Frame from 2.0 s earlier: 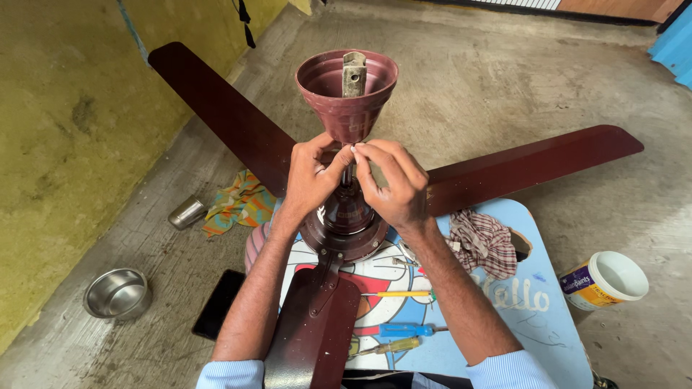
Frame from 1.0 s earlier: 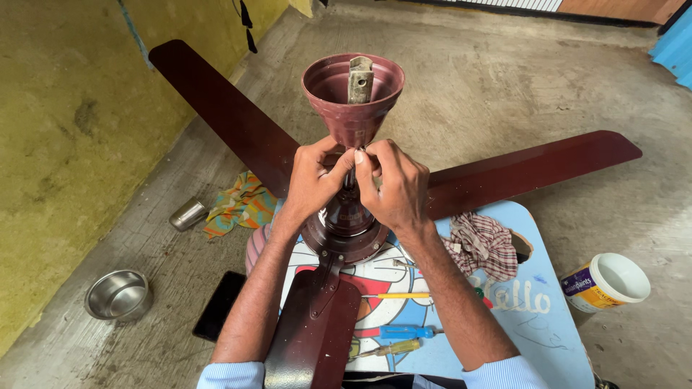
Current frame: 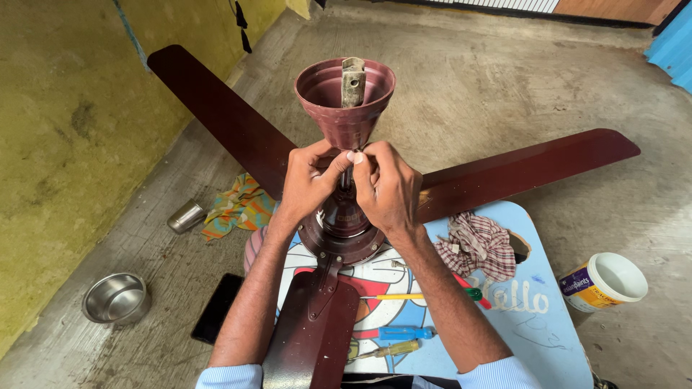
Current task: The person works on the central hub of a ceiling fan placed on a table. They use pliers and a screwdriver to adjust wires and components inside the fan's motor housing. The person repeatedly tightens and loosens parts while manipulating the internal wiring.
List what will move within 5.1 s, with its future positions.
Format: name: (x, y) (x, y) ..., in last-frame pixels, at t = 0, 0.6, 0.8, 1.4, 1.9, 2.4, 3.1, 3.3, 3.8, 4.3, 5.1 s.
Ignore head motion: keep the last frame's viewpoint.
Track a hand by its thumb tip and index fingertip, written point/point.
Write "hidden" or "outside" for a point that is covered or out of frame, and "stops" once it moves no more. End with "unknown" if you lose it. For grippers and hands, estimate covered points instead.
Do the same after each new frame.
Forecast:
right hand: (360, 155)/(367, 156) (359, 159)/(367, 153) (359, 158)/(364, 155) (365, 154)/(355, 169) (365, 157)/(355, 171) (359, 158)/(363, 166) (368, 157)/(358, 168) (366, 159)/(363, 169) (359, 163)/(365, 162) (361, 162)/(364, 164) (392, 200)/(387, 204)

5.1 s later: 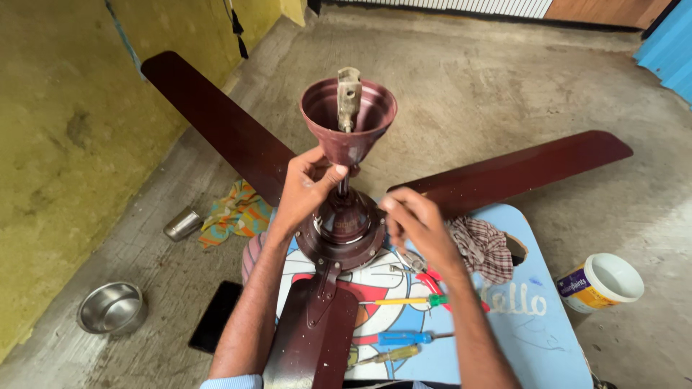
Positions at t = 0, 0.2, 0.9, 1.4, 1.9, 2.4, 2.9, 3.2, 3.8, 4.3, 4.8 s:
green-handled screwdriver with yellow shaft: (417, 300) (417, 300) (435, 268) (420, 270) (420, 252) (411, 240) (411, 236) (411, 237) (411, 236) (414, 233) (411, 229)
left hand: (347, 169)/(350, 153) (350, 173)/(353, 159) (351, 169)/(350, 183) (349, 171)/(350, 176) (350, 169)/(352, 171) (353, 172)/(357, 163) (351, 172)/(355, 160) (352, 170)/(356, 173) (353, 171)/(358, 170) (348, 170)/(352, 170) (348, 169)/(351, 172)
right hand: (389, 206)/(384, 210) (427, 260)/(426, 254) (451, 281)/(448, 276) (450, 294)/(444, 269) (445, 274)/(455, 251) (439, 262)/(449, 238) (440, 262)/(450, 239) (438, 262)/(448, 239) (441, 262)/(450, 239) (442, 245)/(442, 229) (437, 249)/(451, 229)

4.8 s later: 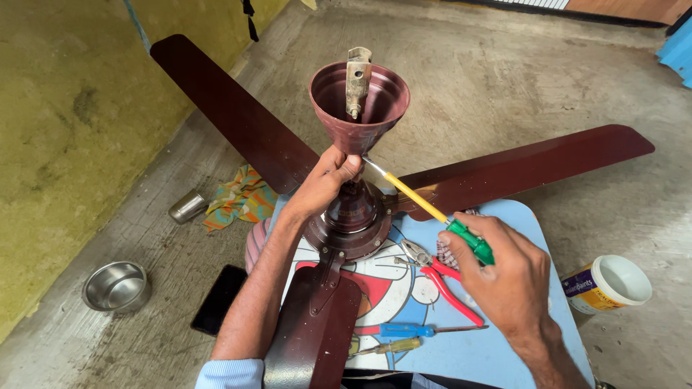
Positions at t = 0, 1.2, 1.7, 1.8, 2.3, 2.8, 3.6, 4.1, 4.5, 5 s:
left hand: (359, 156)/(362, 160) (361, 155)/(364, 160) (351, 154)/(370, 155) (347, 151)/(368, 155) (353, 155)/(371, 150) (353, 156)/(368, 155) (347, 153)/(359, 158) (352, 155)/(364, 159) (352, 155)/(363, 168) (340, 148)/(345, 107)
right hand: (445, 240)/(461, 220) (440, 247)/(444, 223) (449, 236)/(461, 212) (449, 235)/(461, 210) (447, 242)/(465, 221) (444, 242)/(460, 225) (438, 237)/(436, 231) (438, 246)/(443, 233) (443, 243)/(449, 231) (438, 240)/(450, 216)

